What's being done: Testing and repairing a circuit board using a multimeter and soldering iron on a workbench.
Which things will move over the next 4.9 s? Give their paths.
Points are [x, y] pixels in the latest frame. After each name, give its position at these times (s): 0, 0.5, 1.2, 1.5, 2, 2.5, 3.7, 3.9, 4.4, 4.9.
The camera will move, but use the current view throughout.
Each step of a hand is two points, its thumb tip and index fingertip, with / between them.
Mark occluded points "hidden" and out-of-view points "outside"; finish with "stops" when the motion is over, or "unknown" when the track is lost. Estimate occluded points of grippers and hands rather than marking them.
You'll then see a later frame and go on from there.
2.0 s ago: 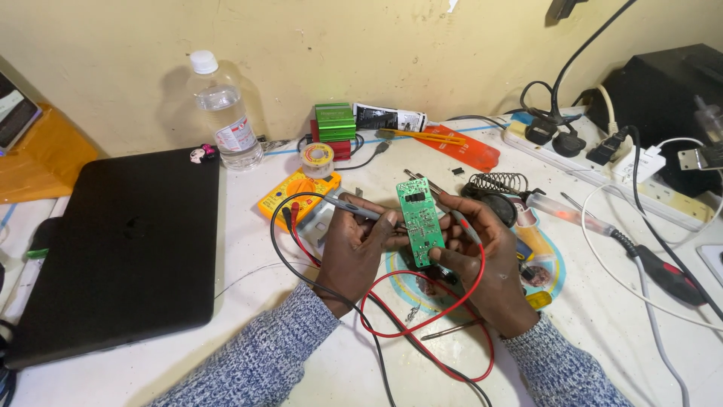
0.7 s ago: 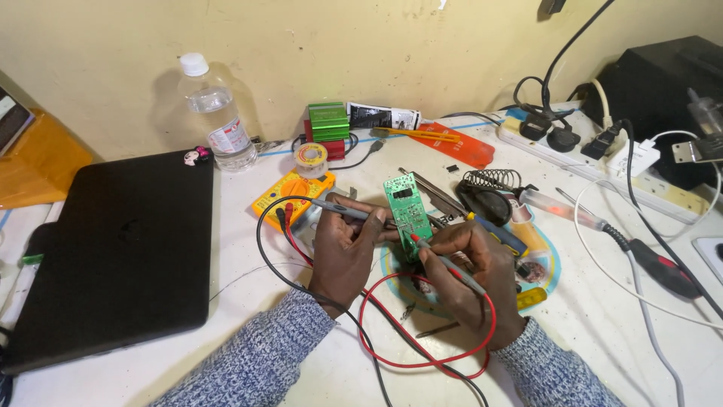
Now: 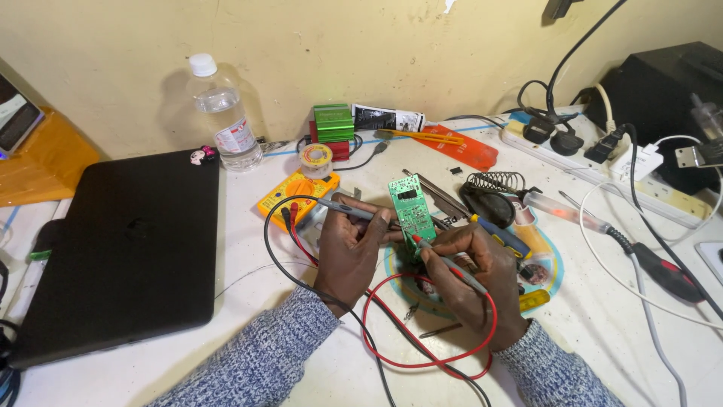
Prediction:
yellow multimeter: [296, 196] [296, 196] [296, 196] [296, 196] [296, 196] [265, 207] [292, 202] [294, 196] [338, 236] [340, 240]
grey test probe with black lead: [354, 211] [353, 210] [352, 210] [352, 210] [352, 208] [300, 160] [262, 149] [244, 132] [281, 193] [285, 192]
small solder spool with yellow label: [316, 158] [316, 158] [316, 158] [316, 158] [316, 158] [319, 155] [360, 166] stops
left hand: [385, 210]/[376, 213] [385, 209]/[374, 214] [379, 208]/[372, 208] [381, 209]/[374, 208] [383, 209]/[375, 209] [322, 149]/[324, 167] [295, 189]/[273, 176] [295, 173]/[264, 165] [335, 216]/[303, 217] [333, 226]/[303, 216]
right hand: [428, 251]/[438, 256] [426, 248]/[437, 255] [429, 247]/[437, 244] [427, 246]/[434, 246] [426, 247]/[432, 246] [425, 249]/[433, 247] [428, 251]/[431, 245] [427, 249]/[430, 244] [425, 248]/[423, 242] [427, 244]/[418, 236]

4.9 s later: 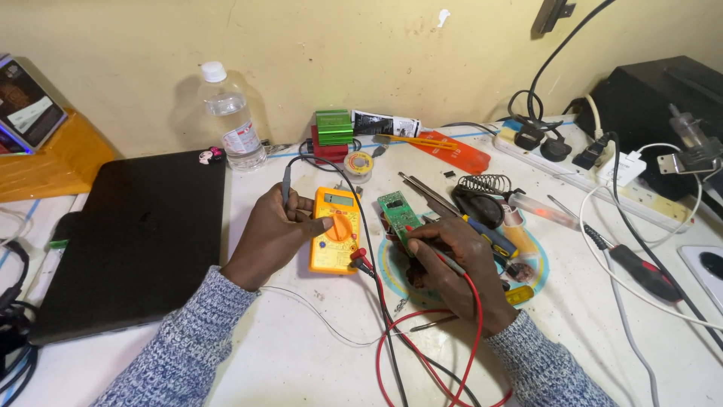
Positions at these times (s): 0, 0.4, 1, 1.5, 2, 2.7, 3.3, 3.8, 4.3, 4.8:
yellow multimeter: [334, 231] [323, 236] [305, 245] [305, 245] [305, 245] [317, 244] stops
grey test probe with black lead: [286, 188] [264, 200] [293, 222] [422, 270] [412, 281] [366, 346] [357, 350] stops
grey and red test probe with red lead: [441, 254] [440, 255] [451, 243] [465, 235] [447, 259] [384, 317] stops
left hand: [329, 220]/[301, 210] [315, 230]/[284, 220] [307, 205]/[324, 225] [431, 267]/[447, 250] [351, 260]/[381, 230] [333, 237]/[316, 237] [328, 242]/[319, 239] [313, 228]/[320, 238] [328, 230]/[305, 251] [331, 234]/[300, 252]
right hand: [415, 237]/[407, 230] [413, 238]/[405, 230] [425, 234]/[423, 220] [446, 229]/[434, 221] [426, 257]/[411, 244] [367, 304]/[350, 302] stops

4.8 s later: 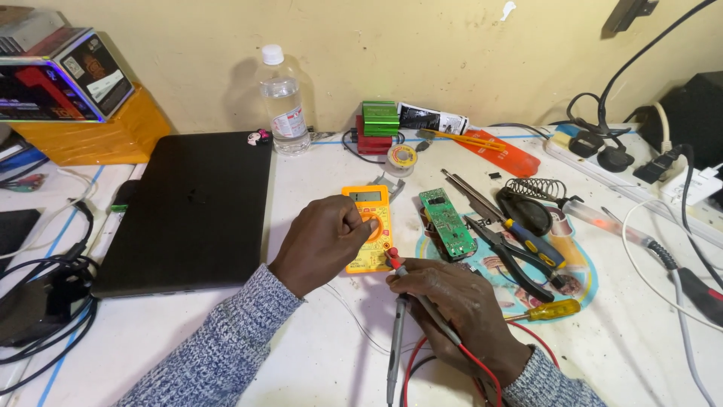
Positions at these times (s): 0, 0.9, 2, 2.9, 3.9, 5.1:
green circuit board: [447, 223] [447, 223] [481, 230] [475, 227] [470, 231] [463, 234]
grey test probe with black lead: [396, 341] [452, 286] [433, 217] [415, 207] [419, 211] [404, 207]
grey and red test probe with red lead: [429, 308] [490, 266] [511, 238] [524, 228] [567, 226] [559, 240]
soldering iron with translucent orange handle: [594, 219] [594, 219] [594, 219] [594, 219] [594, 219] [554, 277]
left hand: [374, 222]/[343, 237] [445, 281]/[487, 245] [458, 211]/[473, 203] [436, 198]/[456, 201] [448, 207]/[467, 213] [433, 192]/[442, 212]
right hand: [411, 293]/[394, 290] [466, 259]/[465, 250] [468, 240]/[502, 215] [465, 249]/[501, 196] [570, 222]/[527, 225] [521, 263]/[538, 257]

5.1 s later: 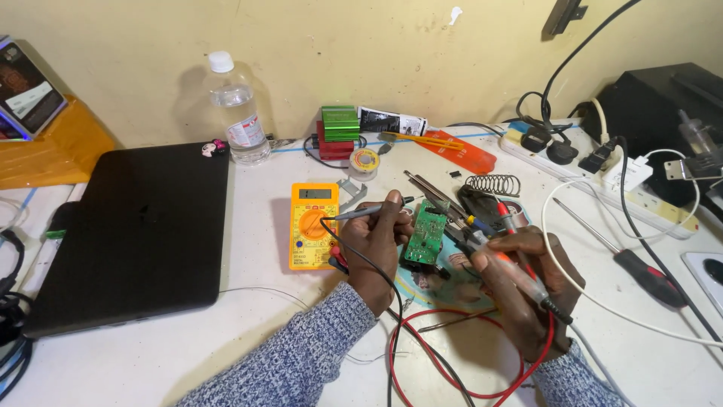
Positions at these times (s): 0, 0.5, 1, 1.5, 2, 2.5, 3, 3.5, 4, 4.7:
grey and red test probe with red lead: [513, 234] [498, 236] [515, 227] [513, 227] [502, 227] [484, 232] [476, 237] [479, 236] [491, 227] [480, 235]
soldering iron with translucent orange handle: [511, 270] [491, 277] [509, 264] [506, 268] [494, 267] [484, 278] [476, 283] [482, 285] [492, 270] [483, 282]
left hand: [394, 194]/[405, 214] [392, 193]/[407, 216] [392, 193]/[410, 213] [392, 194]/[406, 211] [391, 194]/[400, 207] [382, 190]/[394, 210] stops
right hand: [480, 259]/[495, 252] [461, 264]/[471, 257] [482, 250]/[490, 243] [476, 251]/[480, 241] [468, 258]/[468, 241] [466, 264]/[455, 244] [454, 268]/[446, 250] [458, 272]/[453, 247] [461, 257]/[455, 235] [457, 270]/[450, 245]

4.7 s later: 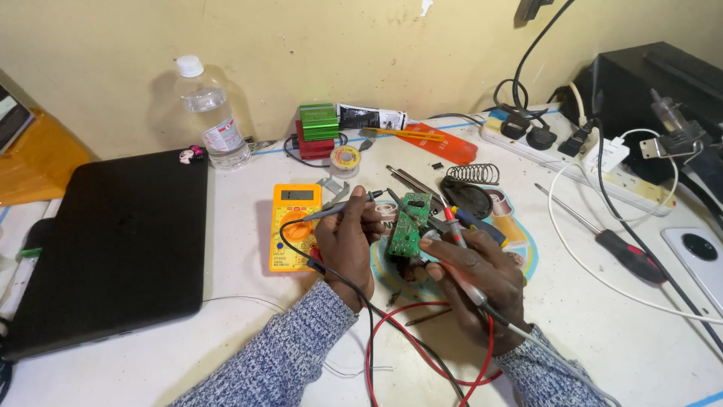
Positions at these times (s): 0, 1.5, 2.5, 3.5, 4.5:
green circuit board: [409, 225] [408, 228] [406, 229] [418, 200] [421, 219]
grey test probe with black lead: [336, 209] [347, 214] [354, 217] [360, 209] [355, 216]
grey and red test probe with red lead: [455, 228] [587, 171] [477, 226] [464, 218] [471, 213]
soldering iron with translucent orange handle: [459, 275] [603, 189] [535, 200] stops
left hand: [358, 191]/[374, 207] [370, 197]/[383, 221] [385, 202]/[392, 215] [390, 191]/[396, 209] [384, 208]/[382, 223]
right hand: [435, 264]/[427, 240] [586, 162]/[591, 181] [447, 221]/[451, 213] [422, 217]/[443, 197] [435, 218]/[447, 190]

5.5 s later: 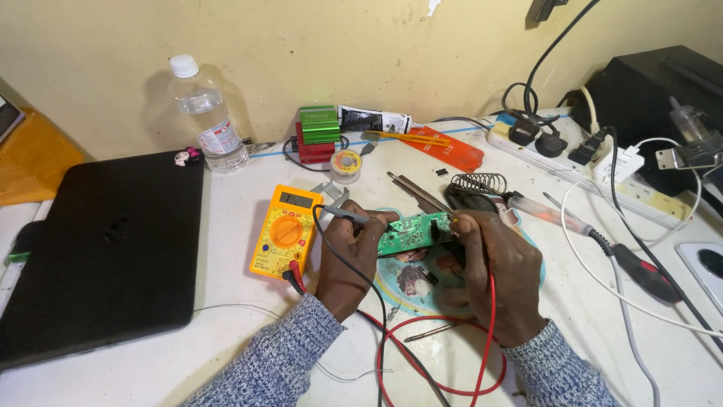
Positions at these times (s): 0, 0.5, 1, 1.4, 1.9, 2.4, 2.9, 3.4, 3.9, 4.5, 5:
grey and red test probe with red lead: [463, 225] [467, 234] [449, 263] [439, 268] [435, 270] [431, 268] [441, 257] stops
right hand: [465, 218]/[454, 219] [467, 218]/[454, 228] [416, 250]/[427, 244] [410, 255]/[423, 248] [406, 261]/[419, 253] [403, 264]/[418, 261] [411, 247]/[425, 241] [410, 246]/[423, 243] [411, 248]/[424, 244] [409, 248]/[423, 240] [414, 244]/[428, 239]

